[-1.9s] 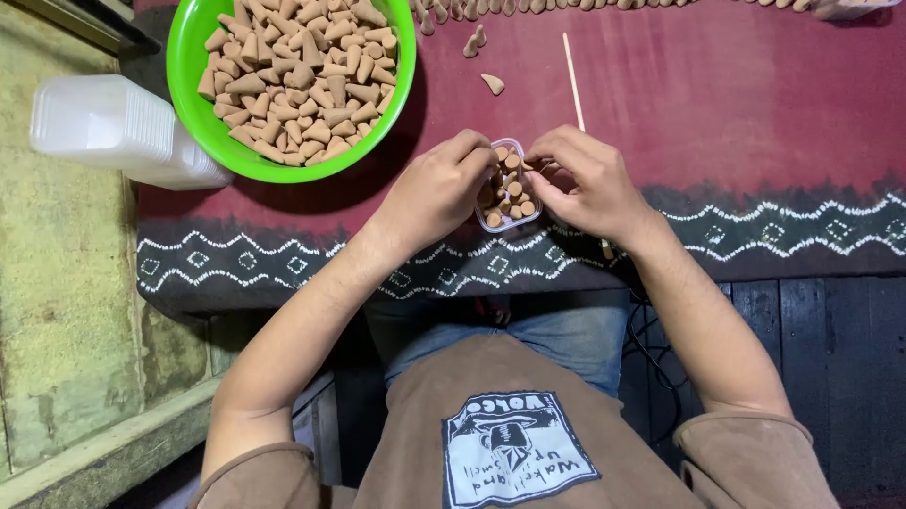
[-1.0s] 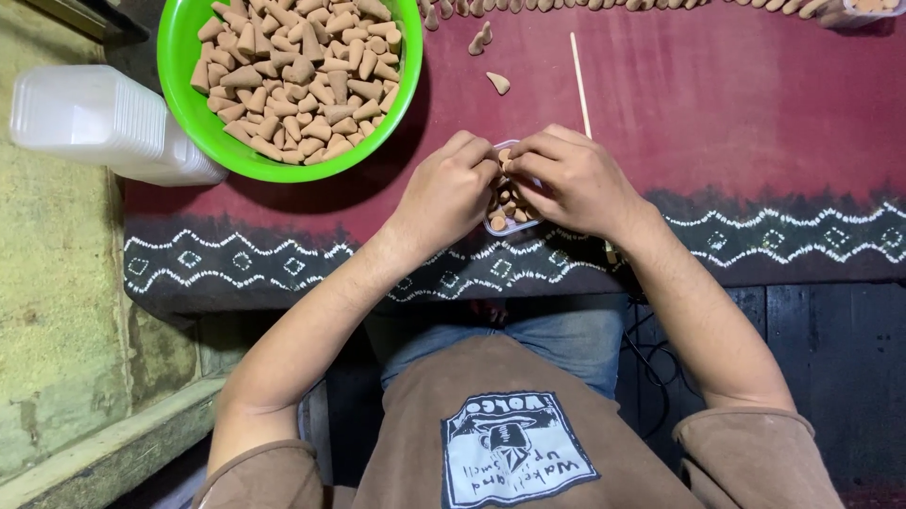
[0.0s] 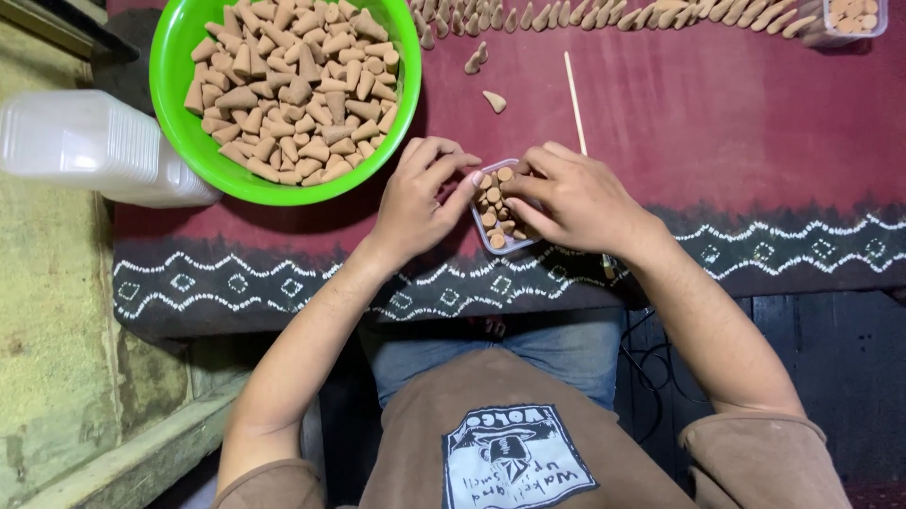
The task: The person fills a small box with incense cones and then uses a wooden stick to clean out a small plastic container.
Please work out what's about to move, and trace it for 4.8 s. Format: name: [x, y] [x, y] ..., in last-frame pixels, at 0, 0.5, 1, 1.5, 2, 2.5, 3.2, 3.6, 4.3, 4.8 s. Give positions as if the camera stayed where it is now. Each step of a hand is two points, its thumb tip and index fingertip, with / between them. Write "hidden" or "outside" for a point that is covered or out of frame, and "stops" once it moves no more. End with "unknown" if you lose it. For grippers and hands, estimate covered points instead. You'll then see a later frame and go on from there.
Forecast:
tan incense cone: hidden outside outside outside outside [502, 132] [585, 205] [582, 220] [511, 212] [505, 203]
tan incense cone: hidden outside hidden hidden hidden [499, 158] hidden hidden hidden hidden
left hand: [478, 174]/[478, 164] [451, 136]/[460, 119] [458, 138]/[459, 113] [456, 137]/[460, 115] [455, 137]/[460, 117] [488, 178]/[481, 127] [450, 202]/[453, 186] [494, 205]/[487, 164] [501, 184]/[502, 164] [498, 183]/[498, 165]
right hand: [514, 197]/[513, 191] outside outside outside outside [517, 135]/[522, 124] [588, 207]/[590, 183] [579, 219]/[588, 214] [511, 220]/[513, 212] [513, 208]/[506, 203]

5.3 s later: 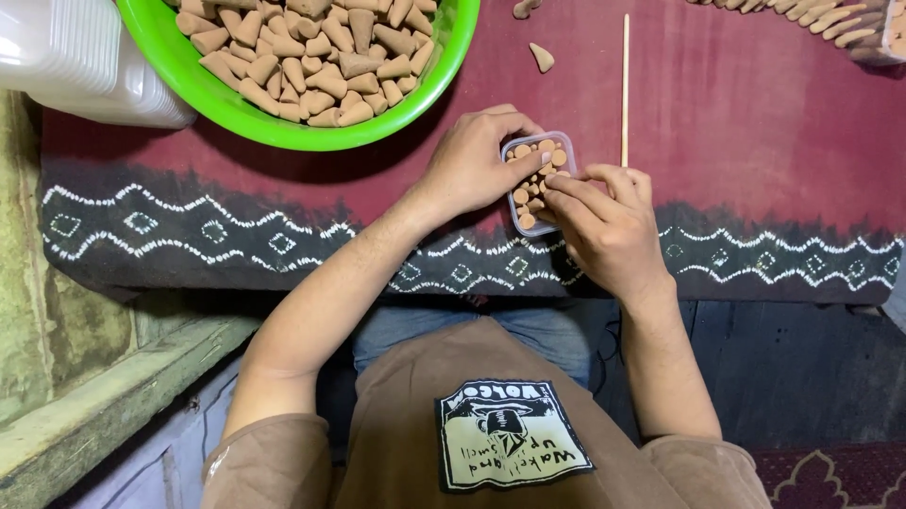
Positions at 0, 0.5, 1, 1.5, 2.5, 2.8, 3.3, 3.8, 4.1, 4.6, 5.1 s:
tan incense cone: hidden hidden [478, 190] [559, 239] [559, 204] [566, 202] [567, 199] hidden hidden hidden hidden
tan incense cone: hidden hidden hidden hidden [482, 192] [476, 194] [493, 195] [554, 223] [570, 215] [540, 199] [538, 199]
left hand: [542, 158]/[545, 140] [508, 148]/[519, 124] [478, 194]/[482, 179] [560, 240]/[578, 221] [478, 193]/[481, 180] [473, 198]/[476, 184] [489, 203]/[492, 186] [558, 229]/[552, 204] [524, 194]/[522, 179] [491, 184]/[488, 170] [494, 188]/[490, 173]
right hand: [557, 192]/[547, 199] [590, 195]/[583, 193] [594, 212]/[588, 208] [552, 239]/[565, 227] [564, 209]/[566, 203] [569, 207]/[568, 207] [569, 208]/[568, 204] [565, 224]/[558, 228] [572, 217]/[576, 208] [542, 204]/[542, 207] [545, 215]/[541, 206]

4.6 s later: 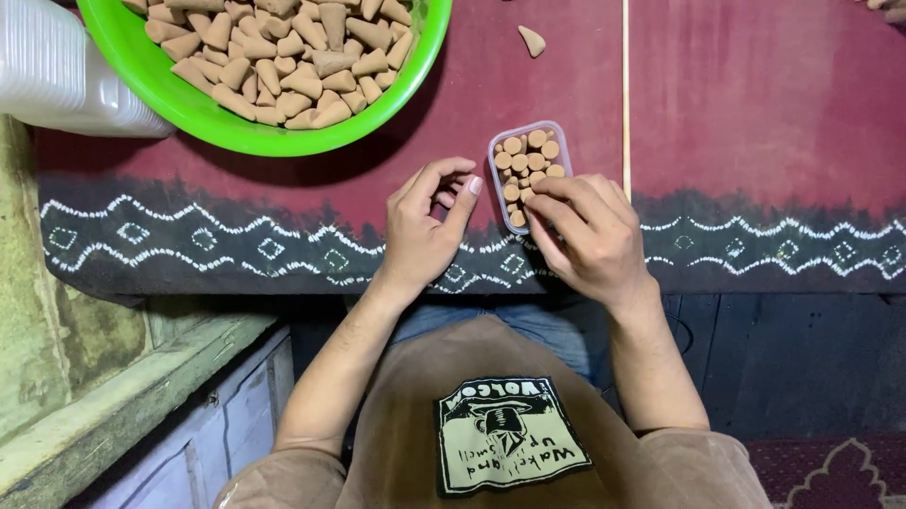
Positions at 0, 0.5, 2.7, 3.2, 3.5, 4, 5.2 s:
tan incense cone: hidden hidden hidden [610, 236] [557, 270] [538, 239] [570, 218]
tan incense cone: hidden hidden hidden [603, 250] [552, 281] [442, 193] [565, 255]
left hand: [476, 180]/[473, 166] [480, 184]/[475, 169] outside [596, 229]/[601, 222] [544, 266]/[546, 256] [432, 198]/[428, 189] [546, 240]/[554, 234]
right hand: [531, 200]/[530, 203] [534, 211]/[530, 202] [681, 170]/[673, 164] [612, 257]/[620, 240] [564, 268]/[575, 260] [547, 239]/[540, 241] [576, 259]/[585, 248]

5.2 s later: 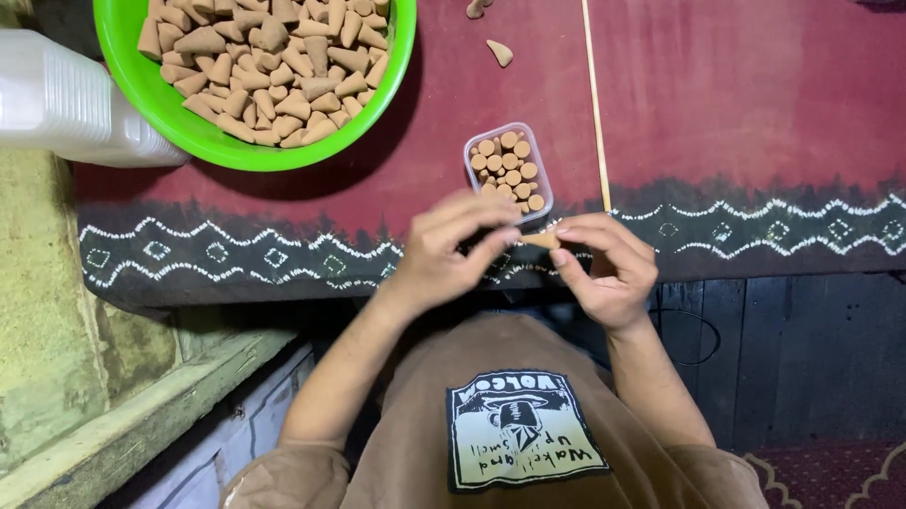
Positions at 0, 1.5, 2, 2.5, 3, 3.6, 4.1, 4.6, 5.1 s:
small clear plastic box of incense cones: [508, 174] [518, 200] [521, 201] [520, 203] [519, 205] stops
tan incense cone: [539, 240] [522, 220] [525, 224] hidden hidden hidden hidden hidden hidden
left hand: [516, 225]/[521, 218] [518, 225]/[517, 163] [517, 226]/[513, 166] [527, 220]/[514, 170] [531, 188]/[519, 175] [527, 183]/[519, 175] [530, 181]/[520, 170] [531, 179]/[515, 174] [531, 182]/[513, 175]
right hand: [550, 243]/[557, 232] [531, 227]/[525, 228] [522, 234]/[527, 232] [526, 241]/[527, 235] [530, 248]/[525, 232] [553, 206]/[533, 196] [541, 203]/[540, 192] [557, 205]/[538, 200] [560, 197]/[536, 194]

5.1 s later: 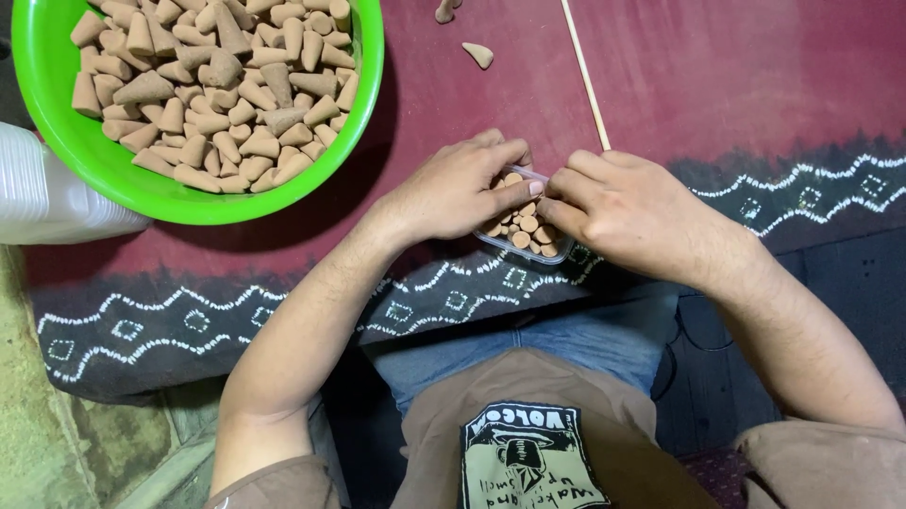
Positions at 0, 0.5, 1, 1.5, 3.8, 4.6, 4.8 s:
tan incense cone: hidden hidden hidden hidden outside [594, 178] [568, 204]
right hand: [576, 198]/[548, 198] [566, 208]/[563, 202] [565, 209]/[565, 207] [581, 209]/[562, 213] outside [590, 173]/[609, 150] [571, 202]/[572, 190]

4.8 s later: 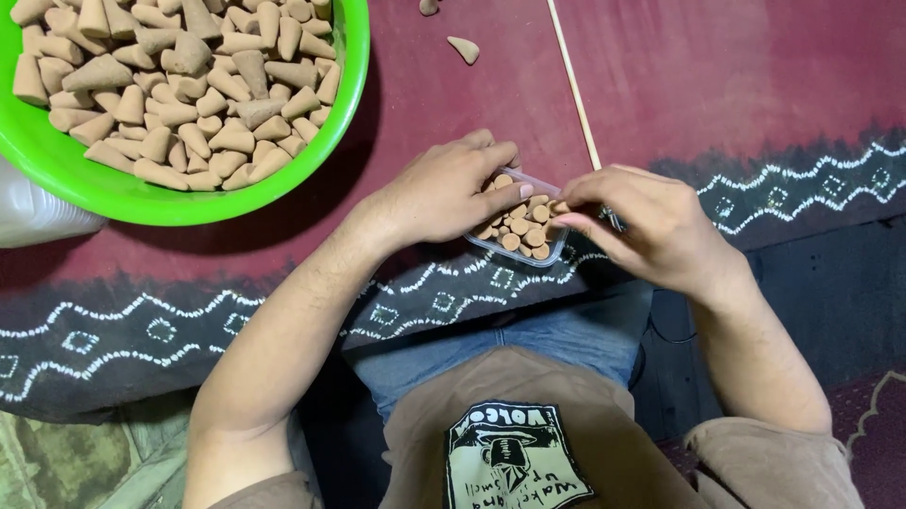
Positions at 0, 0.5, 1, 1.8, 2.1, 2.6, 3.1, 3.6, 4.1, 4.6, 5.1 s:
tan incense cone: [559, 208] [533, 209] [530, 205] hidden hidden hidden hidden hidden hidden hidden hidden
left hand: [524, 195]/[508, 189] [527, 194]/[507, 189] [526, 192]/[507, 189] [526, 195]/[508, 187] [525, 206]/[509, 188] [522, 253]/[511, 187] [528, 253]/[507, 187] [527, 246]/[507, 189] [526, 240]/[528, 167] [539, 275]/[516, 162] [538, 276]/[511, 182]
right hand: [562, 207]/[563, 194] [546, 200]/[537, 200] [555, 204]/[541, 212] [564, 212]/[548, 216] [542, 210]/[548, 206] [542, 212]/[538, 208] [535, 217]/[540, 203] [541, 224]/[538, 207] [566, 205]/[557, 197] [531, 217]/[548, 201] [548, 221]/[556, 210]

